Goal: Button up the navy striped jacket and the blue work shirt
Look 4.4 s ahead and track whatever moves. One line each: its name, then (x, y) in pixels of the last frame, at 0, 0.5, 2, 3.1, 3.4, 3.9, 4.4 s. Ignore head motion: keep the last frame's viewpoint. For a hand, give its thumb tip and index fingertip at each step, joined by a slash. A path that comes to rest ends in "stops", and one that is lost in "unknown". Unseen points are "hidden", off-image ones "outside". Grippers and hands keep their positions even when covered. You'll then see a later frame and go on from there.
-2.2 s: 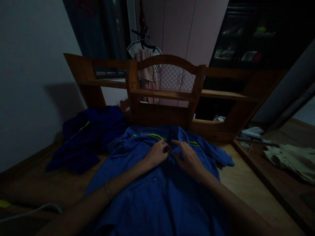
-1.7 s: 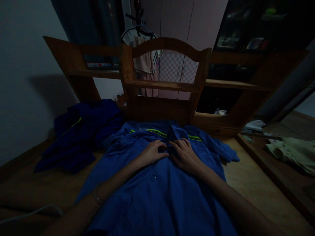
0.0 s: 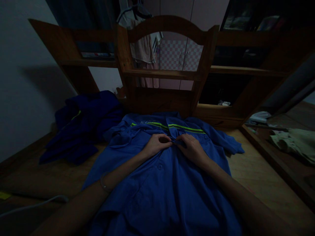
left hand: (173, 144)/(172, 142) (174, 144)/(173, 142) (172, 154)/(175, 154) (173, 153)/(175, 153) (174, 150)/(171, 154) stops
right hand: (177, 144)/(176, 141) (176, 146)/(176, 142) (178, 153)/(174, 144) (176, 150)/(177, 147) stops

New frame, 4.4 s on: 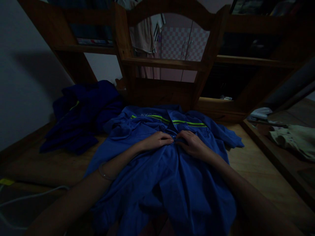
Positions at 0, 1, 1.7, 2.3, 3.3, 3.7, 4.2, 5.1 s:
left hand: (174, 142)/(172, 147) (160, 129)/(162, 125) (175, 147)/(176, 135) (171, 148)/(175, 145) (173, 141)/(174, 142) (175, 141)/(174, 141) (174, 141)/(174, 142) (172, 137)/(174, 136)
right hand: (178, 143)/(176, 140) (200, 128)/(202, 125) (180, 140)/(178, 136) (178, 145)/(175, 142) (179, 141)/(177, 138) (179, 142)/(177, 137) (177, 141)/(177, 138) (180, 138)/(180, 137)

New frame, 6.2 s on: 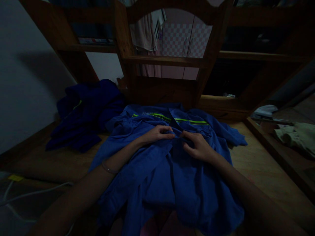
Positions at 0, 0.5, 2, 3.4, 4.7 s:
right hand: (184, 144)/(181, 142) (183, 142)/(180, 140) (179, 139)/(178, 139) stops

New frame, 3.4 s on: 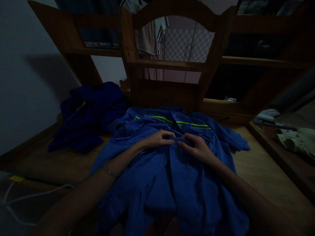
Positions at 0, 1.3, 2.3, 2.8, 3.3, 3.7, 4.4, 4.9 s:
left hand: (176, 142)/(175, 144) (177, 144)/(176, 144) (177, 143)/(174, 144) (174, 135)/(176, 142) (176, 143)/(177, 144) (178, 139)/(177, 144) (176, 143)/(177, 144) (176, 144)/(176, 145)

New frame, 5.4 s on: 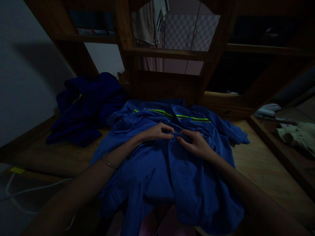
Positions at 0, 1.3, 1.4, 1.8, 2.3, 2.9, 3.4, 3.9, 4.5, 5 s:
left hand: (174, 138)/(173, 138) (177, 135)/(175, 137) (177, 135)/(175, 137) (177, 135)/(175, 137) (176, 134)/(176, 136) (176, 134)/(176, 136) (175, 129)/(175, 134) (174, 129)/(174, 133) (176, 131)/(176, 134) (177, 132)/(176, 134)
right hand: (179, 139)/(179, 141) (180, 139)/(180, 139) (179, 140)/(179, 139) (178, 142)/(178, 137) (178, 142)/(178, 137) (179, 142)/(179, 138) (177, 141)/(178, 133) (181, 140)/(178, 134) (178, 143)/(175, 139) (176, 146)/(178, 146)

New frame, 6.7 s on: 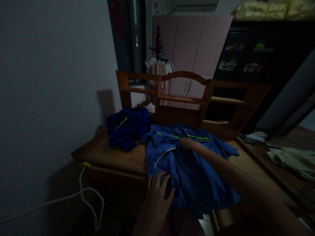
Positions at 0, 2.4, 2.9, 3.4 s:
blue work shirt with neon stripe: (186, 164) hidden (124, 133) (124, 133)
right hand: (182, 145)/(180, 143) (215, 143)/(210, 141) unknown

